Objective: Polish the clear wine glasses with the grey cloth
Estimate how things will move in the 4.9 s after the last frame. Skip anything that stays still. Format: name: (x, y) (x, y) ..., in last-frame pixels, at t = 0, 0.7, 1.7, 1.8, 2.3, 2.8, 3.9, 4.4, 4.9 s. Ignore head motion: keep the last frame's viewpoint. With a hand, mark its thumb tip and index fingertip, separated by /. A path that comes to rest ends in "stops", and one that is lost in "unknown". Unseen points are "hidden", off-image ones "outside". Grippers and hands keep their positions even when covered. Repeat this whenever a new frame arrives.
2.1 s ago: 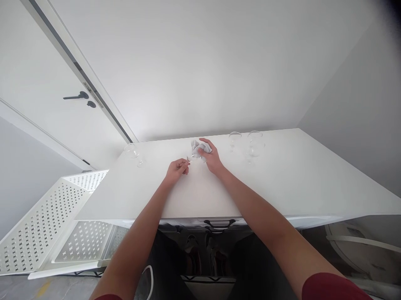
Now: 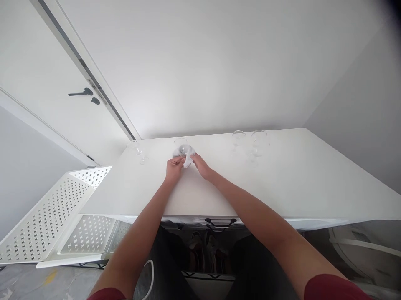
grey cloth: (187, 155) (187, 160) (189, 160) (189, 159) (185, 166) (187, 166) (192, 160) (194, 163) (195, 167)
left hand: (186, 159)/(187, 163) (184, 159)/(182, 162) (182, 154)/(182, 149) (181, 155)/(181, 148) (177, 154)/(178, 148) (173, 155)/(177, 150) (176, 155)/(176, 148) stops
right hand: (190, 154)/(185, 156) (187, 154)/(187, 161) (192, 157)/(191, 158) (191, 158)/(190, 159) (187, 160)/(191, 162) (194, 150)/(196, 156) stops

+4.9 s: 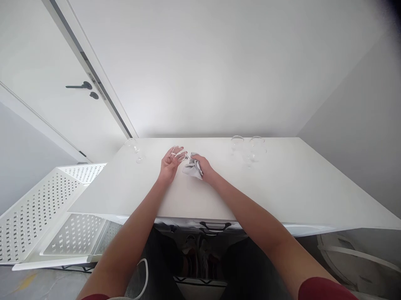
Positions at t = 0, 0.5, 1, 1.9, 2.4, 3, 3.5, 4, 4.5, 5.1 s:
grey cloth: (194, 168) (194, 168) (193, 169) (186, 169) (184, 171) (219, 181) (232, 175) (231, 178) (225, 180) (202, 180)
clear wine glass: (179, 156) (180, 156) (179, 156) (177, 155) (176, 155) (217, 156) (235, 150) stops
right hand: (191, 155)/(193, 160) (190, 158)/(193, 161) (190, 160)/(193, 162) (187, 172)/(178, 168) (186, 175)/(181, 169) (219, 186)/(215, 169) (233, 179)/(231, 168) (232, 178)/(229, 172) (226, 182)/(222, 176) (209, 175)/(211, 172)

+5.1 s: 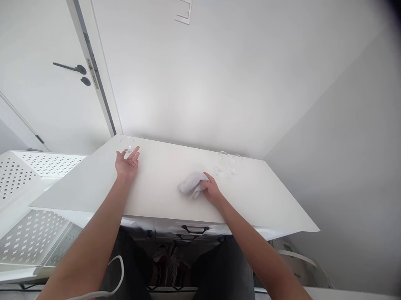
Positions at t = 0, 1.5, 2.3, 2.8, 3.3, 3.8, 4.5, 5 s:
grey cloth: (192, 184) (183, 163) (184, 161) (183, 160) (186, 159) (190, 159) (187, 159) (186, 157)
clear wine glass: (128, 147) (174, 158) (176, 157) (175, 158) (178, 157) (183, 160) (180, 160) (167, 144)
left hand: (116, 151)/(127, 149) (177, 159)/(179, 153) (178, 159)/(178, 153) (177, 157)/(178, 154) (177, 158)/(177, 154) (176, 159)/(174, 160) (173, 159)/(170, 163) (165, 154)/(165, 156)
right hand: (200, 180)/(201, 178) (187, 156)/(186, 151) (185, 158)/(186, 152) (183, 159)/(184, 154) (184, 160)/(185, 156) (191, 158)/(191, 154) (187, 164)/(187, 153) (191, 163)/(196, 155)

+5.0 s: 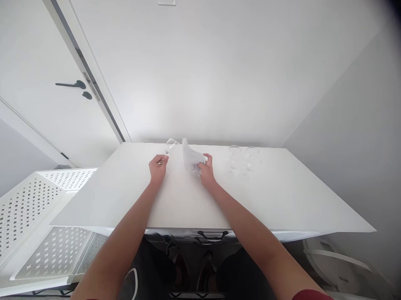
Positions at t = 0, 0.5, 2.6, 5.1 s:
grey cloth: (192, 158) (193, 162) (196, 161) (179, 179)
clear wine glass: (171, 148) (186, 157) (192, 162) (176, 163)
left hand: (169, 158)/(170, 161) (179, 163)/(178, 169) (189, 170)/(187, 176) (173, 156)/(179, 163)
right hand: (198, 165)/(203, 155) (199, 161)/(197, 159) (196, 159)/(192, 165) (177, 171)/(179, 176)

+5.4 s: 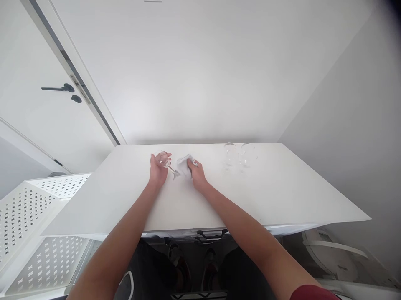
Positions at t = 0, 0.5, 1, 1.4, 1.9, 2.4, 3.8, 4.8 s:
grey cloth: (185, 166) (185, 163) (181, 172) (175, 183) (180, 172) (177, 177) (249, 176) (242, 186)
clear wine glass: (231, 158) (231, 158) (231, 158) (231, 158) (231, 158) (231, 158) (235, 157) (174, 173)
clear wine glass: (165, 162) (171, 159) (170, 160) (173, 165) (165, 159) (173, 163) (204, 154) (204, 154)
clear wine glass: (247, 154) (247, 154) (247, 154) (247, 154) (247, 154) (247, 154) (247, 154) (241, 170)
left hand: (152, 154)/(165, 156) (168, 157)/(172, 154) (161, 156)/(171, 154) (162, 158)/(178, 159) (160, 159)/(166, 152) (173, 164)/(176, 156) (231, 184)/(235, 177) (180, 197)/(179, 184)
right hand: (186, 159)/(185, 162) (190, 159)/(188, 161) (183, 163)/(182, 166) (172, 176)/(172, 178) (182, 167)/(179, 167) (179, 183)/(172, 177) (241, 177)/(245, 171) (236, 184)/(230, 181)

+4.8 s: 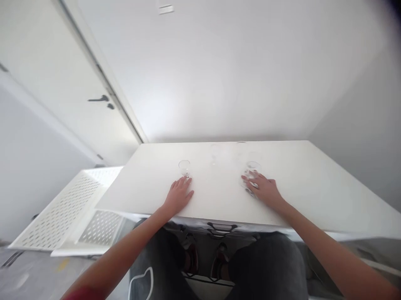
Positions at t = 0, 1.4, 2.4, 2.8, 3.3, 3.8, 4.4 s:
grey cloth: (252, 185) (159, 185) (230, 173) (216, 181) (178, 192) (181, 194) (171, 240)
clear wine glass: (185, 169) (150, 155) stops
clear wine glass: (215, 153) (215, 153) (213, 151) (184, 173) (126, 181) (130, 178) (130, 178)
clear wine glass: (241, 150) (241, 150) (235, 150) (214, 157) (167, 171) (155, 172) (155, 172)
clear wine glass: (252, 169) (152, 161) stops
left hand: (190, 191)/(190, 179) (135, 172)/(139, 168) (220, 172)/(217, 162) (193, 195)/(191, 183) (148, 195)/(142, 187) (140, 199)/(141, 193) (158, 217)/(164, 221)
right hand: (246, 182)/(240, 179) (158, 185)/(160, 170) (233, 172)/(230, 165) (216, 181)/(211, 173) (178, 194)/(170, 187) (180, 187)/(178, 185) (180, 225)/(187, 232)

